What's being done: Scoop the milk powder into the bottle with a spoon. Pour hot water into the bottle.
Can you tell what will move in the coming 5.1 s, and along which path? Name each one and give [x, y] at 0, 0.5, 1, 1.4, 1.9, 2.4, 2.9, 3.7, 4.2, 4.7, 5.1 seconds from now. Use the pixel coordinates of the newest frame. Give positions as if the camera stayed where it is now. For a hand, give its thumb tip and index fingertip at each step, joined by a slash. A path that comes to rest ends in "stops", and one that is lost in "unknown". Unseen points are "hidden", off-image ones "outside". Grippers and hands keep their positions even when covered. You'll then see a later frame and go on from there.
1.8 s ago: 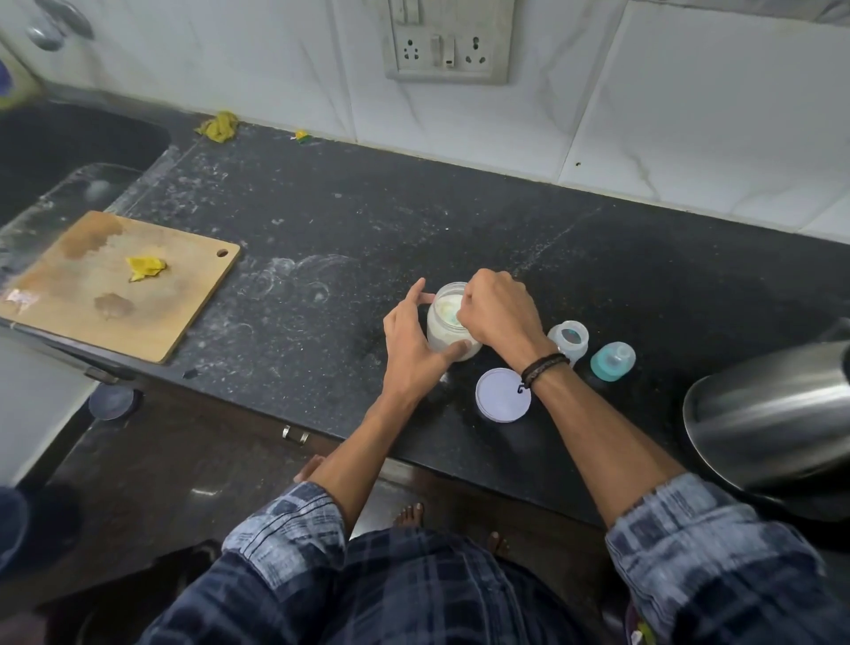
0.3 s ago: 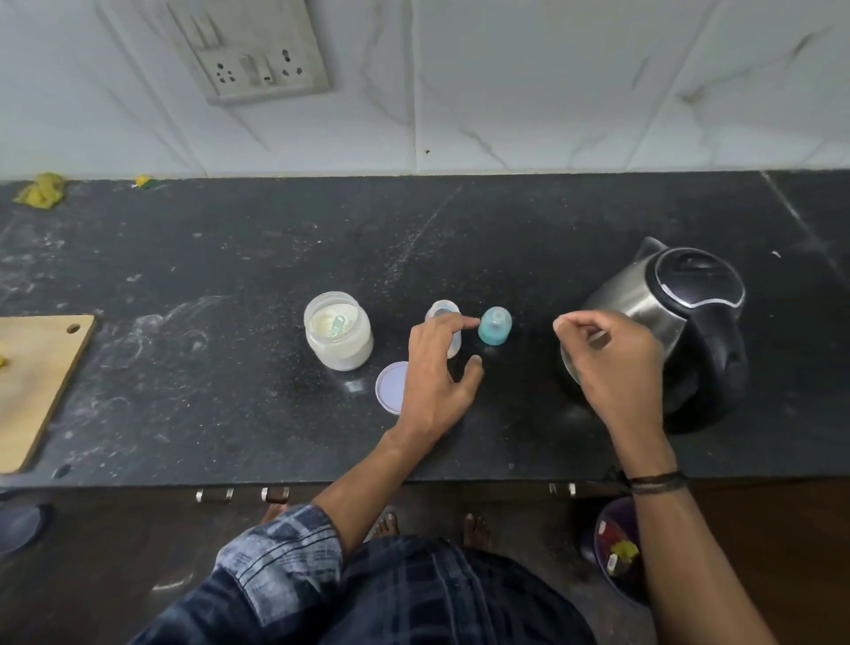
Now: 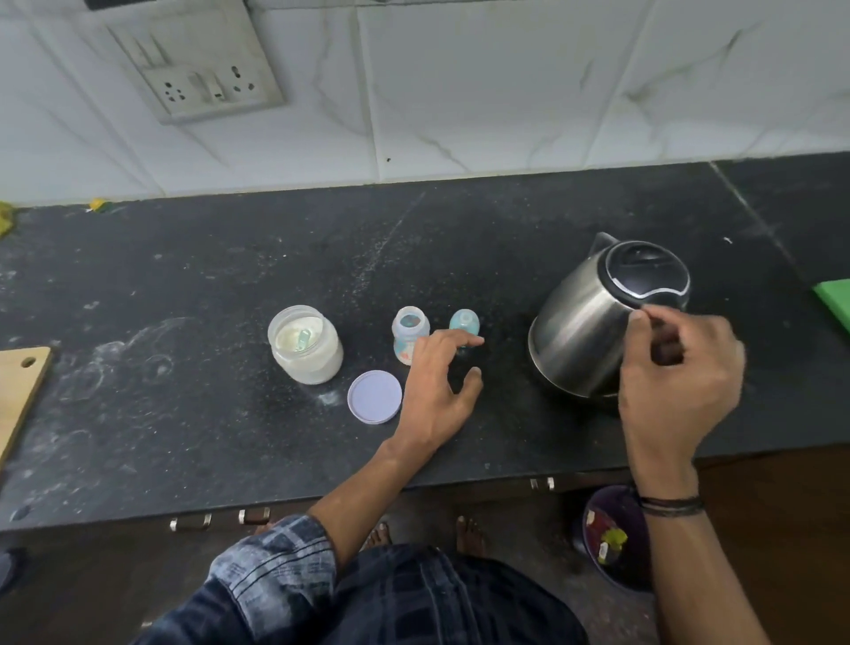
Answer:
steel electric kettle: [608, 319] [604, 321] [606, 322] [599, 333] [572, 345] [550, 340] [544, 332] [538, 327] stops
clear baby bottle: [410, 332] [410, 332] [410, 332] [410, 332] [411, 332] [425, 323] [429, 321] [420, 322] stops
left hand: [474, 371]/[478, 340] [498, 376]/[503, 348] [469, 369]/[469, 341] [442, 354]/[384, 311] [432, 349]/[394, 308] [447, 341]/[423, 303] [446, 344]/[424, 301] [437, 343]/[414, 301] stops
right hand: [642, 316]/[649, 313] [685, 312]/[683, 333] [651, 321]/[687, 345] [655, 323]/[694, 337] [630, 324]/[662, 325] [588, 314]/[613, 304] [573, 302]/[601, 292] [547, 290]/[577, 278] [537, 287]/[569, 276] [535, 287]/[564, 273] [534, 284]/[563, 272]

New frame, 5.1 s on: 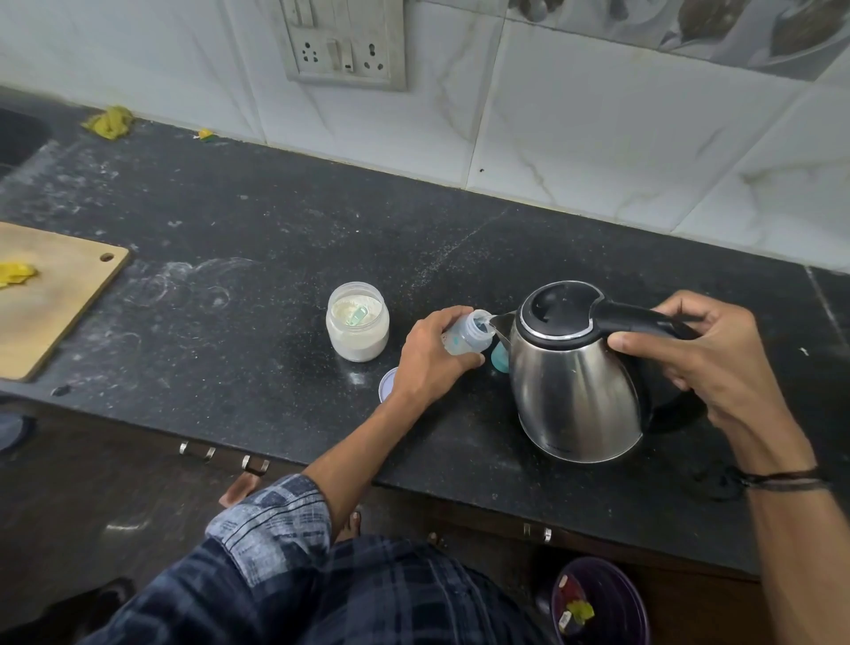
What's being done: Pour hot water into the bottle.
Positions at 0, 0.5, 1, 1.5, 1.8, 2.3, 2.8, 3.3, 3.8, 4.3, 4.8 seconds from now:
right hand: [614, 335]/[645, 332] [613, 334]/[644, 332] [607, 335]/[647, 334] [605, 332]/[650, 333] [605, 331]/[647, 330] [606, 330]/[647, 329] [603, 328]/[646, 329] stops

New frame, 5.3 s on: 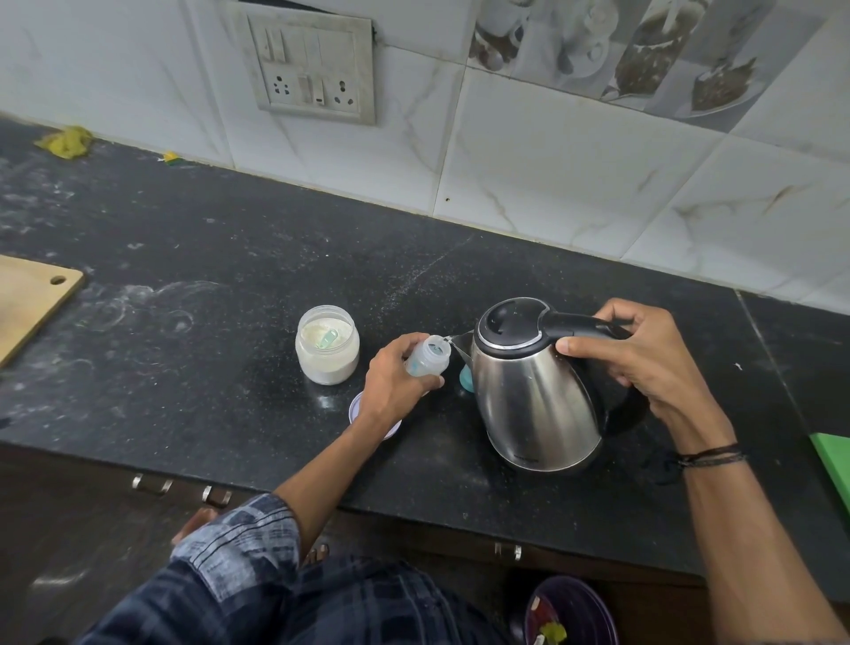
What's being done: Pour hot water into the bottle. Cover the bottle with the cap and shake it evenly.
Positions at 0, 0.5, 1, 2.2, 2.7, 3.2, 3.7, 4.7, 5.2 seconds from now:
steel electric kettle: [535, 383] [537, 385] [541, 387] [583, 411] [609, 406] [610, 395] stops
clear baby bottle: [428, 358] [432, 357] [441, 357] [438, 370] stops
teal bottle cap with clear cover: [466, 379] [466, 379] [466, 379] [466, 379] [466, 379] [466, 379] [466, 379] [486, 368] [470, 352]
left hand: [442, 385]/[427, 342] [446, 381]/[432, 340] [455, 382]/[444, 338] [453, 392]/[438, 353] stops
right hand: [556, 343]/[593, 343] [559, 343]/[597, 343] [570, 347]/[602, 347] [636, 417]/[664, 433] [647, 419]/[674, 440] [641, 404]/[665, 431] [578, 439]/[606, 445] [488, 377]/[486, 348] [471, 363]/[471, 330]

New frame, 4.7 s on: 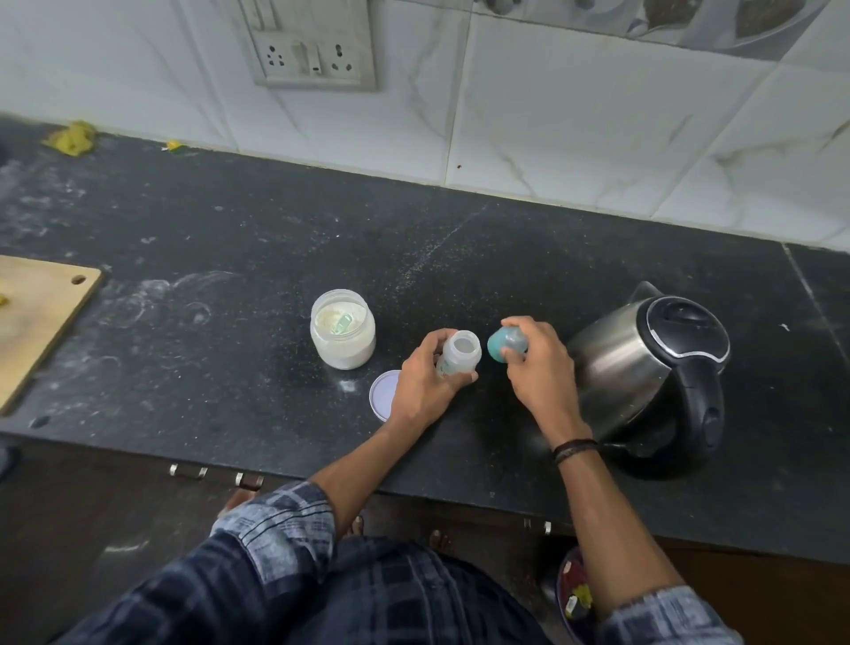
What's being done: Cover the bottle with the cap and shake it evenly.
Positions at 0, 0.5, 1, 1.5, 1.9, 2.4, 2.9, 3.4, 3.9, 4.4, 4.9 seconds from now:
teal bottle cap with clear cover: [507, 343] [489, 329] [467, 340] stops
right hand: [510, 354]/[507, 324] [490, 342]/[489, 308] [468, 349]/[460, 316] [448, 352]/[464, 305] [475, 346]/[473, 310] [456, 349]/[469, 310] [450, 342]/[472, 298] [460, 343]/[465, 300] [455, 347]/[467, 309] [444, 343]/[474, 307] [451, 348]/[461, 306]

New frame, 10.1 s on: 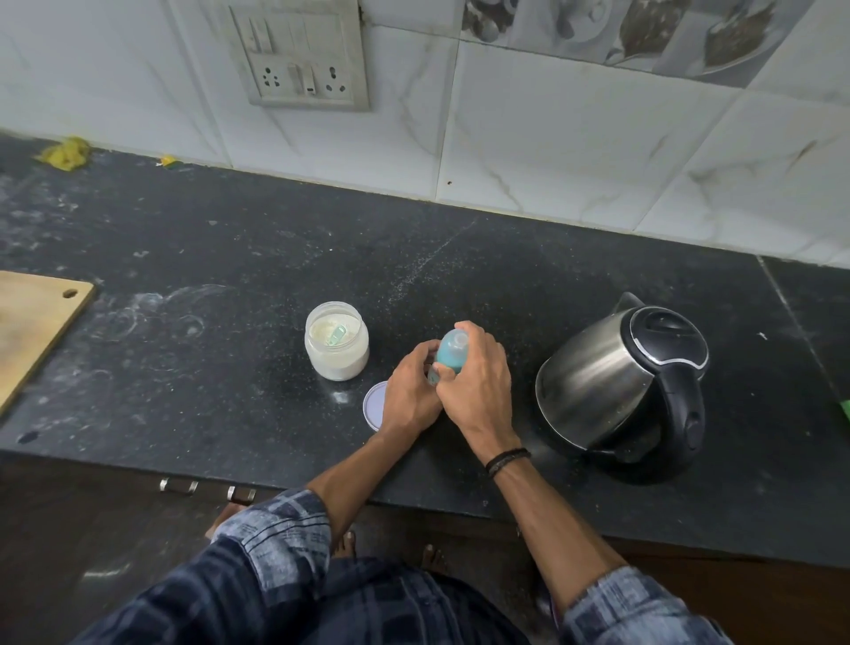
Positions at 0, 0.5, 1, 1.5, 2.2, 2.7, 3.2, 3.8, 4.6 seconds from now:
clear baby bottle: [438, 374] [446, 376] [459, 348] [551, 265] [501, 311] [496, 312] [510, 288] [497, 309] [505, 306]
teal bottle cap with clear cover: [453, 350] [454, 351] [476, 316] [648, 251] [564, 261] [556, 264] [584, 256] [554, 261] [563, 260]
left hand: [458, 375]/[445, 347] [417, 393]/[419, 352] [411, 407]/[401, 373] [408, 401]/[397, 371] stops
right hand: [442, 373]/[457, 332] [434, 383]/[464, 318] [446, 353]/[487, 286] [543, 253]/[652, 226] [504, 291]/[595, 231] [507, 290]/[587, 240] [520, 262]/[606, 236] [509, 272]/[588, 236] [519, 275]/[601, 237]

